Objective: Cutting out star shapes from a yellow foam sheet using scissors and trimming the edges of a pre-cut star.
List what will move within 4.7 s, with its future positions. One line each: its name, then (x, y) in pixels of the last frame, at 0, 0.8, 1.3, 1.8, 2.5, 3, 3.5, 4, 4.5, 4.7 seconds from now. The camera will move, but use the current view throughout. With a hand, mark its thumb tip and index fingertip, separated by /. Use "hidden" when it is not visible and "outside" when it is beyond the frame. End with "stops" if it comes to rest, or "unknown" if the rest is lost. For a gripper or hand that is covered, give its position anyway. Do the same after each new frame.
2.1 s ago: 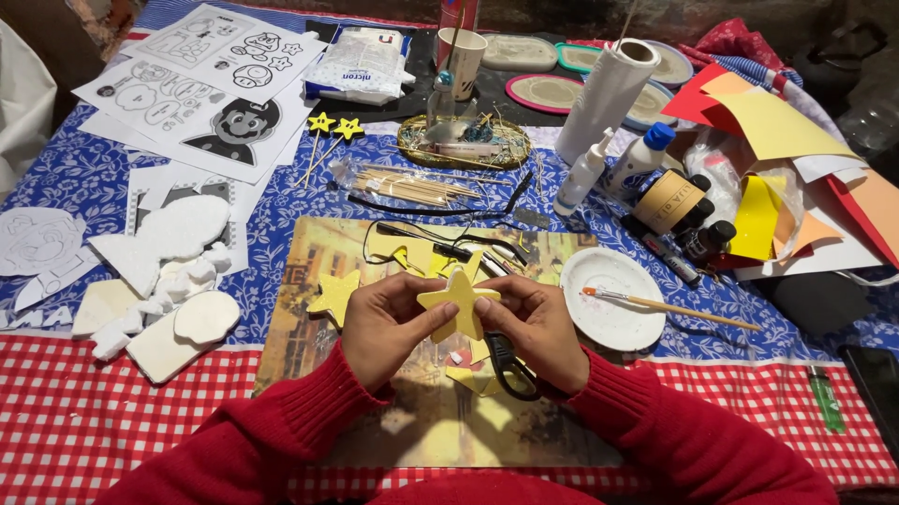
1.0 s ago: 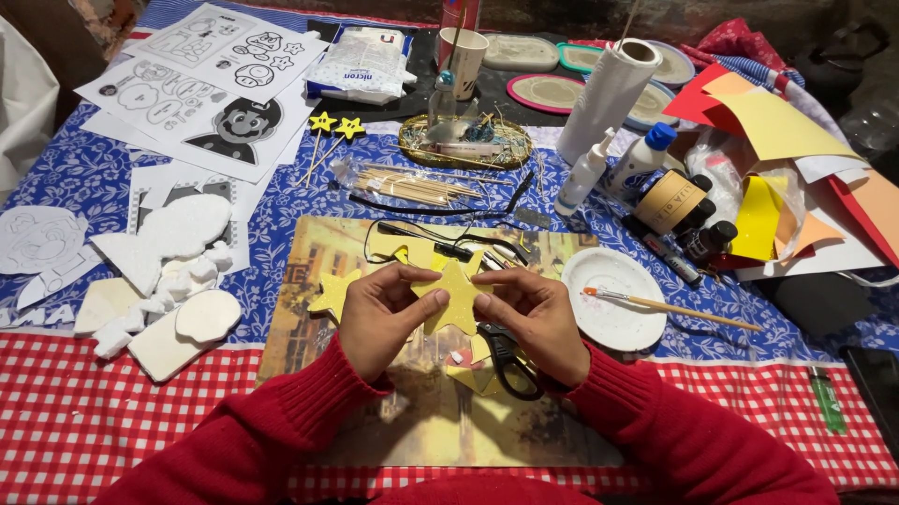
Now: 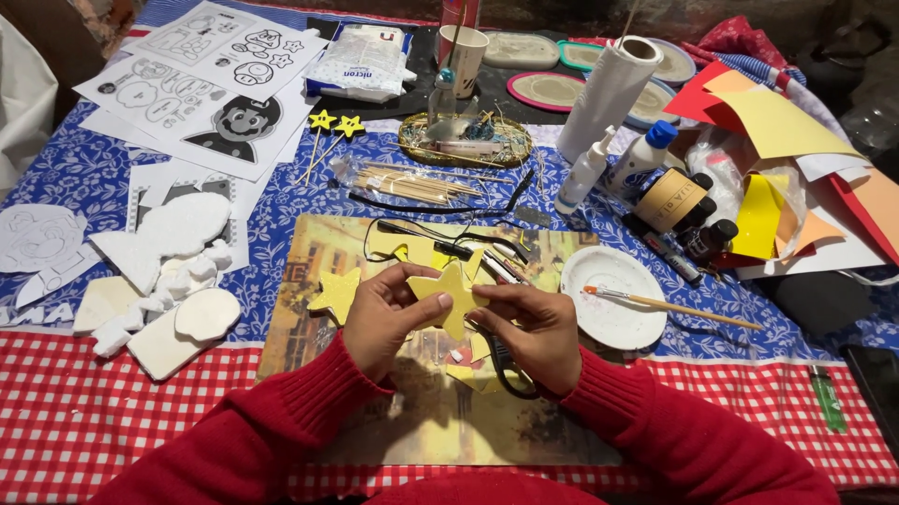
thick yellow foam star with white edges: (451, 296) (438, 310) (464, 289) (465, 288) (463, 289) (457, 293) (471, 302) (472, 312) (462, 320) (460, 321)
left hand: (442, 300)/(440, 279) (459, 328)/(457, 287) (456, 327)/(443, 259) (442, 318)/(441, 286) (440, 318)/(440, 285) (452, 321)/(432, 276) (452, 329)/(445, 302) (452, 326)/(448, 310) (462, 341)/(442, 300) (462, 339)/(456, 306)
right hand: (479, 319)/(476, 291) (478, 329)/(474, 310) (501, 289)/(492, 277) (498, 291)/(490, 283) (496, 295)/(492, 291) (490, 303)/(486, 296) (501, 303)/(498, 271) (495, 322)/(492, 296) (498, 318)/(496, 298) (503, 318)/(499, 298)

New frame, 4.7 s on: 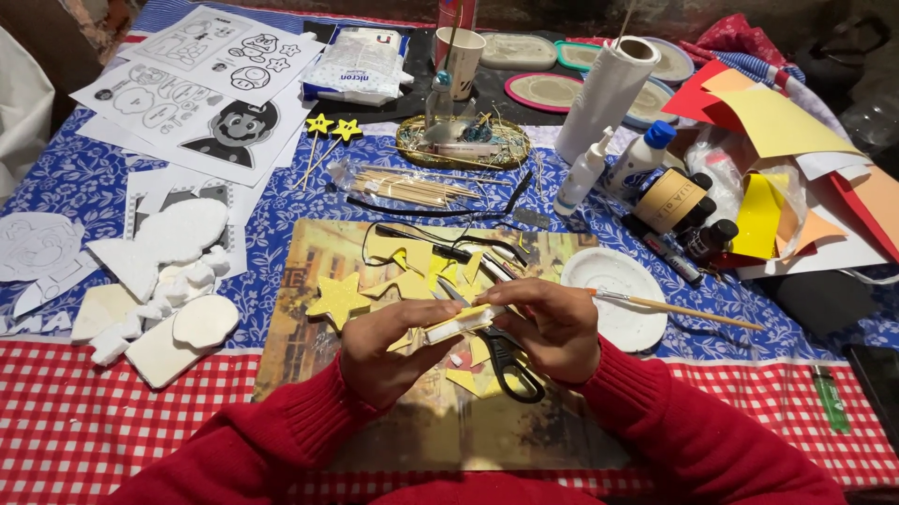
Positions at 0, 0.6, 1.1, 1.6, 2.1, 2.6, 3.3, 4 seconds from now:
thick yellow foam star with white edges: (455, 324) (452, 308) (459, 305) (460, 303) (439, 287) (440, 291) (455, 306) (453, 325)
left hand: (458, 342)/(450, 310) (442, 323)/(441, 299) (444, 315)/(461, 299) (442, 312)/(461, 304) (428, 301)/(432, 280) (436, 309)/(430, 289) (447, 327)/(442, 282) (449, 346)/(448, 316)
right hand: (499, 320)/(494, 300) (505, 318)/(502, 293) (498, 316)/(495, 295) (495, 311)/(487, 291) (476, 328)/(472, 305) (471, 324)/(468, 313) (476, 322)/(474, 297) (479, 343)/(479, 301)

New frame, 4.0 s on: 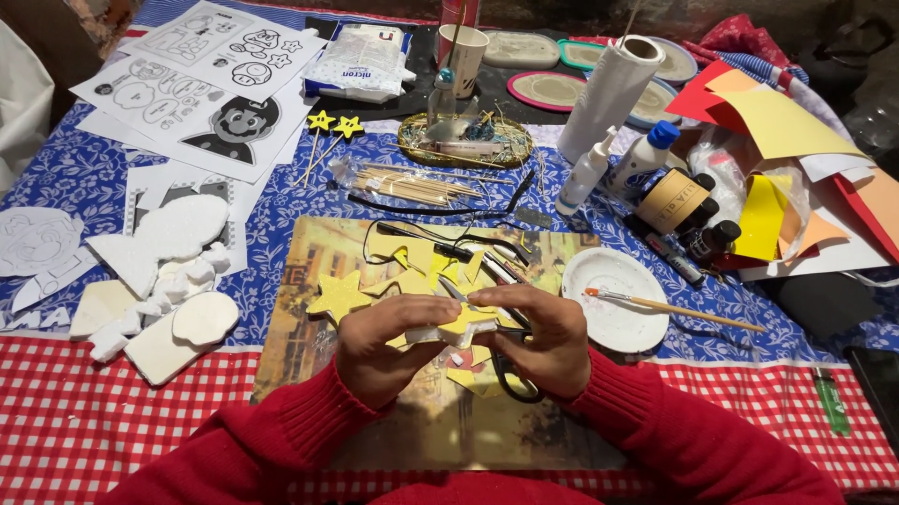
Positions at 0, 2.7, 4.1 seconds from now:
thick yellow foam star with white edges: (455, 323) (423, 284) (380, 259)
left hand: (451, 344)/(450, 314) (420, 294)/(415, 270) (386, 270)/(382, 247)
right hand: (481, 341)/(481, 299) outside (542, 320)/(528, 299)

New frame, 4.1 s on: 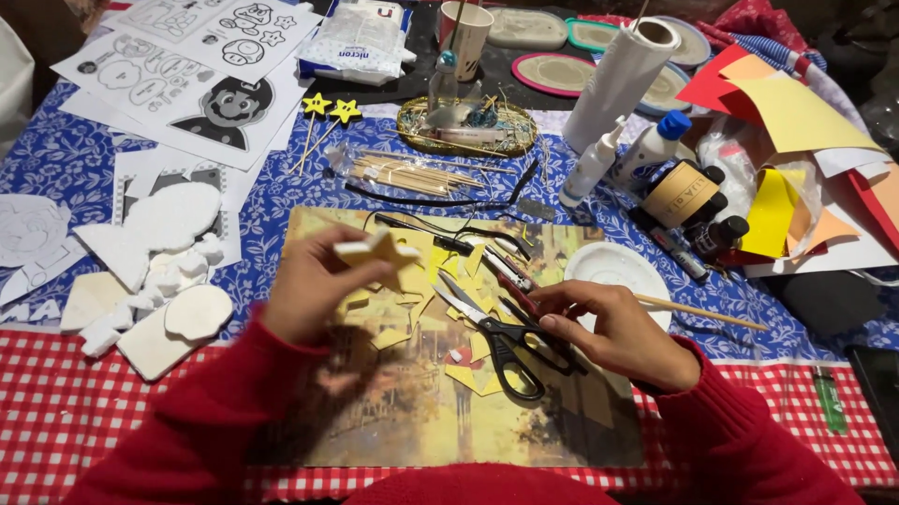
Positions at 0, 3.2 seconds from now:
thick yellow foam star with white edges: (378, 260) (338, 281)
left hand: (384, 270)/(380, 245) (461, 439)/(466, 433)

